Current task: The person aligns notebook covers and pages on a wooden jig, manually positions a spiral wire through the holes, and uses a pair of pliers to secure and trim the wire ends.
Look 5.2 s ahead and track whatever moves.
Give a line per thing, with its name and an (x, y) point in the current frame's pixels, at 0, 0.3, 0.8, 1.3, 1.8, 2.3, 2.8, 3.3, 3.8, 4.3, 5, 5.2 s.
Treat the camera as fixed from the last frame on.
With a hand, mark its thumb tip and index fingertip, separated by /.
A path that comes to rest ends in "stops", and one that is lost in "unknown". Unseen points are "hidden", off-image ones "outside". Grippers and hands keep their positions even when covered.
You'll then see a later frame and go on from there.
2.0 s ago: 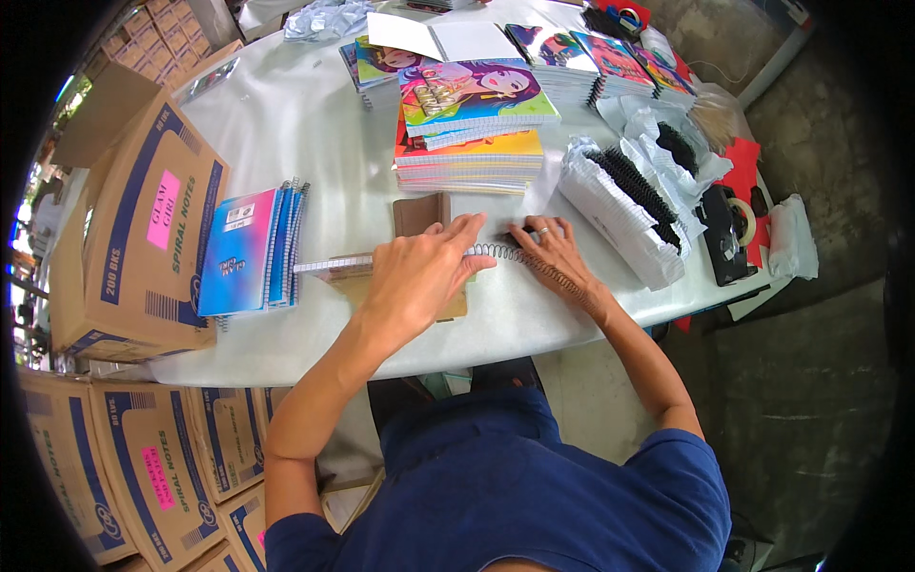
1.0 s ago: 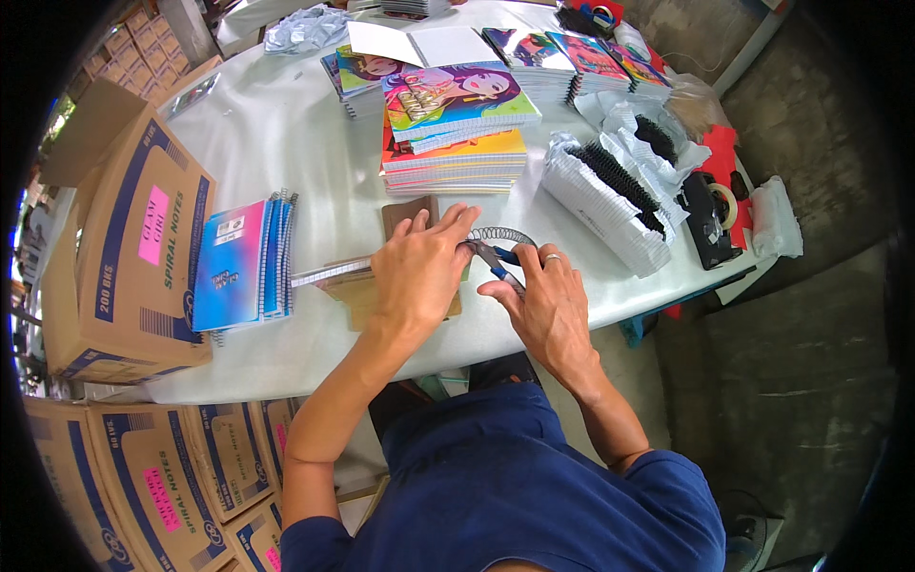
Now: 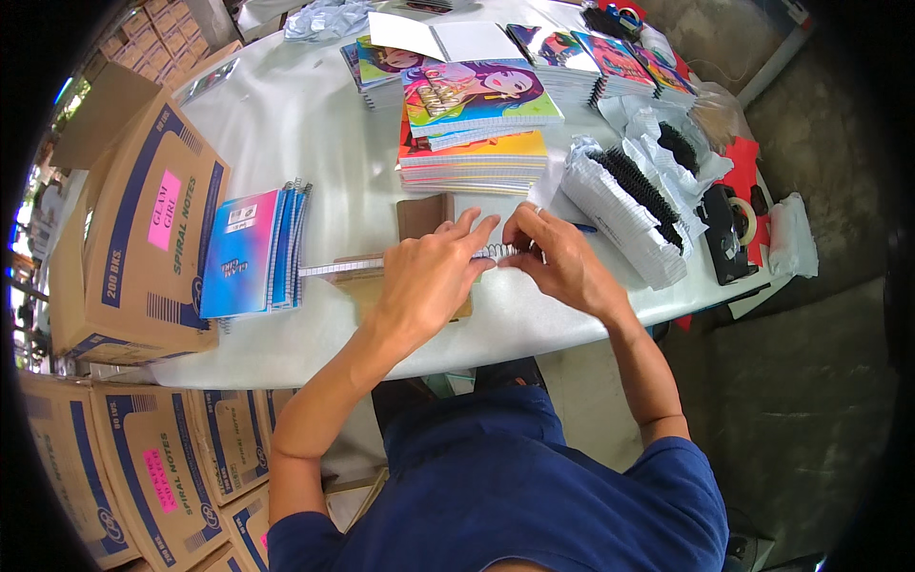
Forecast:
blue-handled pliers: (583, 227) (583, 227) (583, 227) (583, 227) (583, 227) (583, 227) (583, 227) (583, 227) (583, 227) (583, 227) (583, 227) (550, 229)
brown rectangular pad: (423, 216) (423, 216) (418, 218) (461, 217) (466, 223) (449, 214) (446, 207) (412, 218) (387, 229) (361, 233) (423, 227) (437, 226)
colorful Glam Girl notebook: (389, 265) (390, 269) (390, 262) (395, 264) (398, 261) (403, 259) (403, 259) (392, 258) (401, 254) (405, 252) (335, 220) (362, 218)
black spiral wire: (508, 252) (542, 267) (551, 277) (528, 261) (514, 244) (507, 236) (493, 238) (457, 242) (430, 245) (410, 240) (326, 169) (369, 222)
left hand: (490, 265)/(495, 211) (492, 275)/(492, 226) (499, 271)/(501, 214) (463, 265)/(438, 172) (458, 270)/(436, 174) (432, 263)/(401, 171) (409, 263)/(372, 172) (378, 259)/(308, 182) (360, 254)/(276, 209) (334, 256)/(271, 220) (212, 183)/(245, 152) (333, 307)/(320, 228)
right hand: (502, 269)/(509, 244) (510, 258)/(512, 258) (441, 245)/(423, 221) (465, 237)/(451, 220) (488, 239)/(466, 227) (483, 207)/(461, 210) (464, 206)/(430, 207) (436, 206)/(416, 212) (419, 203)/(399, 211) (377, 233)/(384, 221) (492, 246)/(471, 212) (553, 251)/(553, 223)

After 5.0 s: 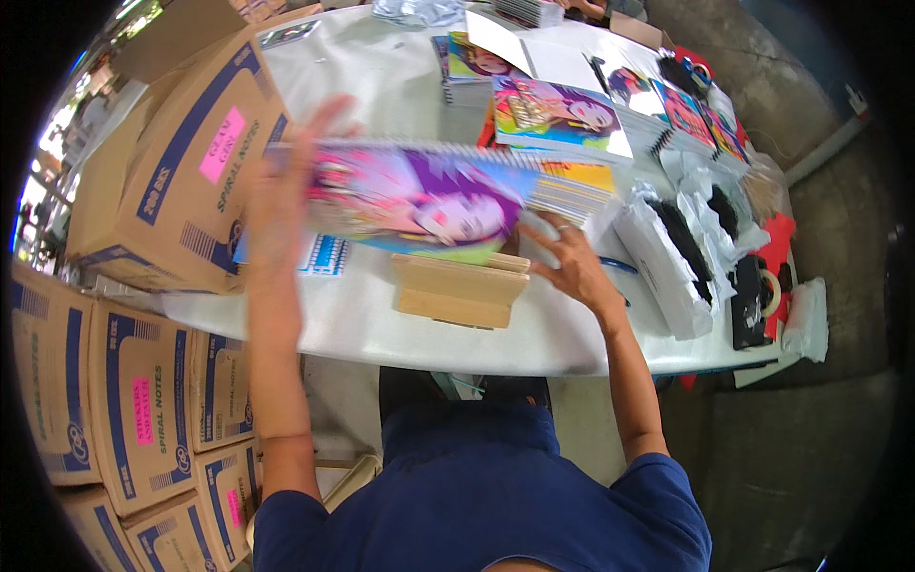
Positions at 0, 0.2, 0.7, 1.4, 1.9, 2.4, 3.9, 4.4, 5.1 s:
blue-handled pliers: (615, 265) (607, 263) (548, 321) (588, 256) (602, 272) stops
colorful Glam Girl notebook: (407, 200) (440, 206) (431, 233) (330, 156) (294, 205) stops
colorful Glam Girl notebook: (558, 114) (558, 114) (558, 114) (558, 114) (572, 117) (580, 121) (486, 257) stops
black spiral wire: (415, 147) (450, 211) (491, 242) (325, 156) (333, 209) stops
left hand: (305, 124)/(339, 105) (404, 284)/(411, 202) (474, 294)/(486, 240) (297, 205)/(305, 145) (331, 237)/(319, 185) (431, 192)/(439, 142) (370, 240)/(331, 185) (423, 210)/(393, 143) (525, 251)/(553, 195)
right hand: (540, 265)/(528, 228) (594, 284)/(600, 257) (502, 340)/(502, 302) (588, 268)/(589, 249) (619, 127)/(629, 141) (620, 130)/(636, 145) (666, 221)/(672, 218) (685, 206)/(686, 201) (721, 215)/(706, 207)

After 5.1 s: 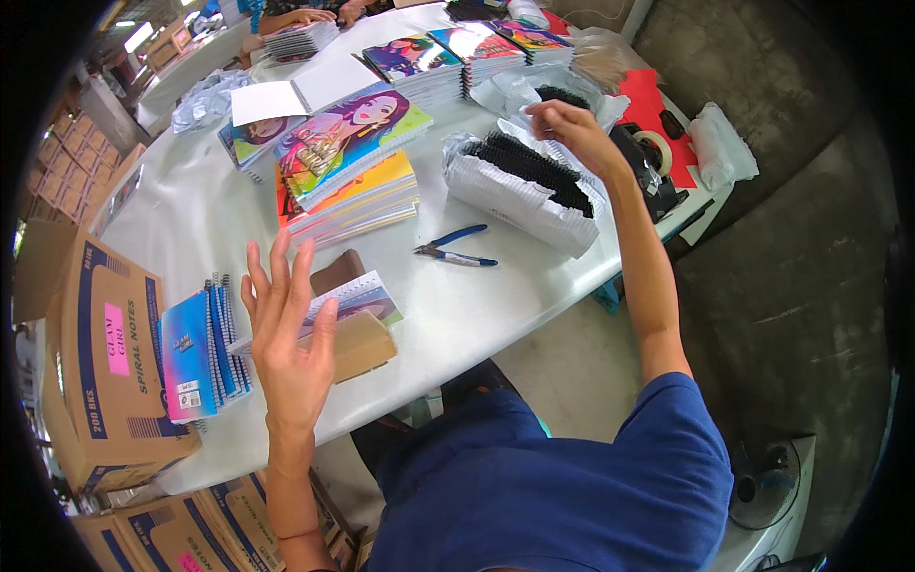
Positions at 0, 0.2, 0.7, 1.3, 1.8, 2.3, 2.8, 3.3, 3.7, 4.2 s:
colorful Glam Girl notebook: (332, 315) (332, 315) (332, 315) (332, 315) (332, 315) (332, 315) (332, 315) (311, 325) stops
black spiral wire: hidden hidden hidden hidden hidden hidden (434, 184) (419, 270) (485, 261) (438, 296)
left hand: (330, 300)/(310, 243) (351, 306)/(344, 248) (376, 309)/(383, 258) (383, 324)/(398, 283) (394, 332)/(411, 293) (365, 334)/(377, 292) (377, 289)/(351, 232) (388, 298)/(376, 252) (402, 309)/(393, 259) (410, 329)/(399, 259)
right hand: (545, 114)/(527, 116) (561, 173)/(577, 154) (576, 191)/(588, 189) (612, 195)/(614, 200) (637, 210)/(650, 191) (499, 154)/(506, 147) (456, 187)/(438, 180) (405, 288)/(395, 273) (403, 286)/(407, 281) (375, 281)/(340, 275)

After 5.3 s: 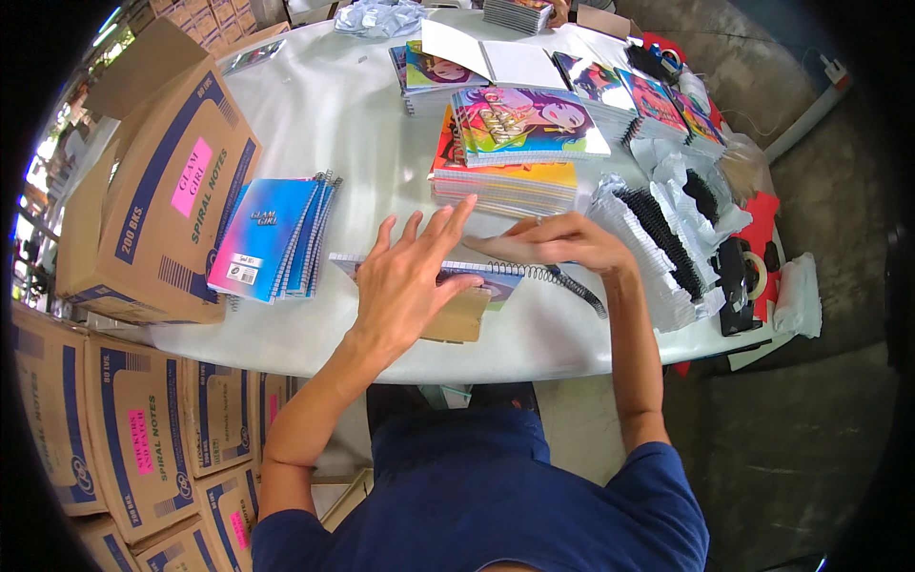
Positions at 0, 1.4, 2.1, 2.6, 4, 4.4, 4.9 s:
blue-handled pliers: (575, 287) (575, 287) (575, 287) (575, 287) (480, 327) (485, 328) (568, 264)
brown rectangular pad: (503, 247) (458, 229) (431, 222) (424, 214) hidden (446, 235) (446, 235)
colorful Glam Girl notebook: (432, 273) (431, 270) (435, 270) (437, 265) (395, 250) (386, 245) (283, 171)
black spiral wire: (536, 272) (503, 263) (459, 259) (446, 254) (455, 251) (439, 248) (256, 136)
left hand: (473, 286)/(473, 194) (426, 275)/(414, 187) (385, 262)/(314, 203) (375, 255)/(300, 204) (445, 304)/(446, 252) (407, 277)/(398, 226) (186, 229)/(198, 159)
right hand: (539, 257)/(514, 249) (481, 223)/(464, 228) (461, 203)/(433, 216) (444, 207)/(437, 226) (472, 345)/(484, 313) (481, 331)/(482, 326) (456, 227)/(477, 161)

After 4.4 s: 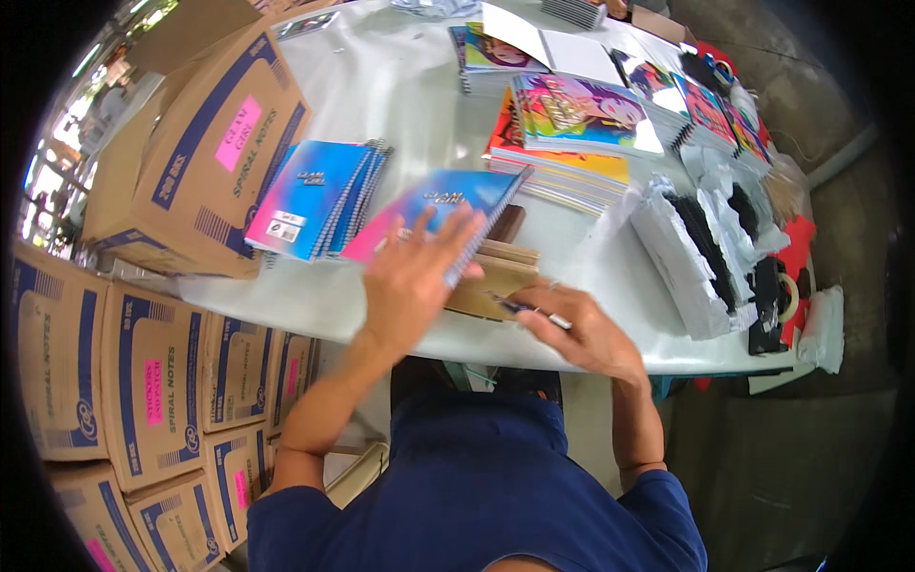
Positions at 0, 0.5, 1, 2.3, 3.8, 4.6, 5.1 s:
blue-handled pliers: (529, 310) (617, 256) stops
colorful Glam Girl notebook: (436, 217) (336, 136) (308, 199) (312, 188) stops
colorful Glam Girl notebook: (583, 113) (583, 113) (583, 113) (501, 236) (479, 243) (469, 244) (469, 246)
black spiral wire: (489, 226) (312, 97) (354, 203) (352, 193) stops
black spiral wire: hidden hidden hidden hidden (679, 207) (600, 260) (599, 258)
left hand: (453, 252)/(451, 199) (230, 181)/(246, 116) (263, 176)/(271, 150) (418, 213)/(442, 184) (376, 211)/(337, 161) (553, 261)/(567, 219) (552, 266)/(570, 225)
right hand: (524, 314)/(523, 309) (507, 208)/(532, 145) (357, 190)/(326, 173) (550, 271)/(569, 249) (679, 204)/(684, 207) (580, 262)/(580, 243) (586, 259)/(585, 245)

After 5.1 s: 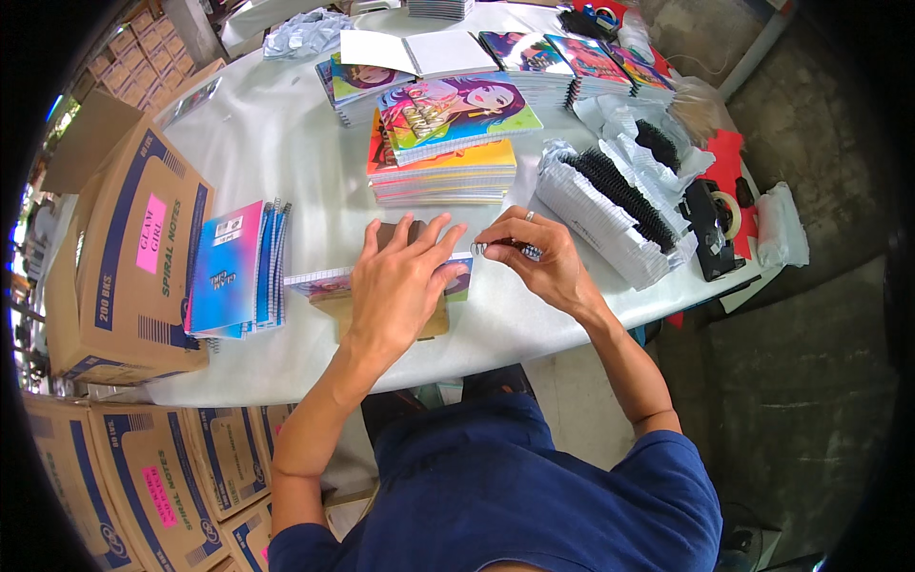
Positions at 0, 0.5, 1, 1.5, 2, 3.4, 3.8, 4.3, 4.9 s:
brown rectangular pad: (400, 233) (400, 233) (400, 233) (400, 233) (400, 233) (400, 233) (400, 233) (400, 233) (470, 220)
black spiral wire: (500, 249) (497, 251) (514, 256) (515, 252) (546, 251) (527, 270) (522, 276) (513, 279) (514, 263)
left hand: (458, 271)/(463, 226) (460, 278)/(465, 233) (453, 275)/(468, 228) (451, 274)/(469, 229) (448, 285)/(476, 228) (463, 276)/(468, 211) (461, 274)/(463, 217) (467, 299)/(472, 242) (454, 284)/(428, 194)
right hand: (488, 254)/(483, 240) (482, 259)/(476, 247) (506, 261)/(504, 247) (483, 263)/(477, 252) (490, 292)/(481, 280) (483, 274)/(484, 257) (477, 286)/(482, 269) (496, 278)/(473, 266) (497, 234)/(480, 235)

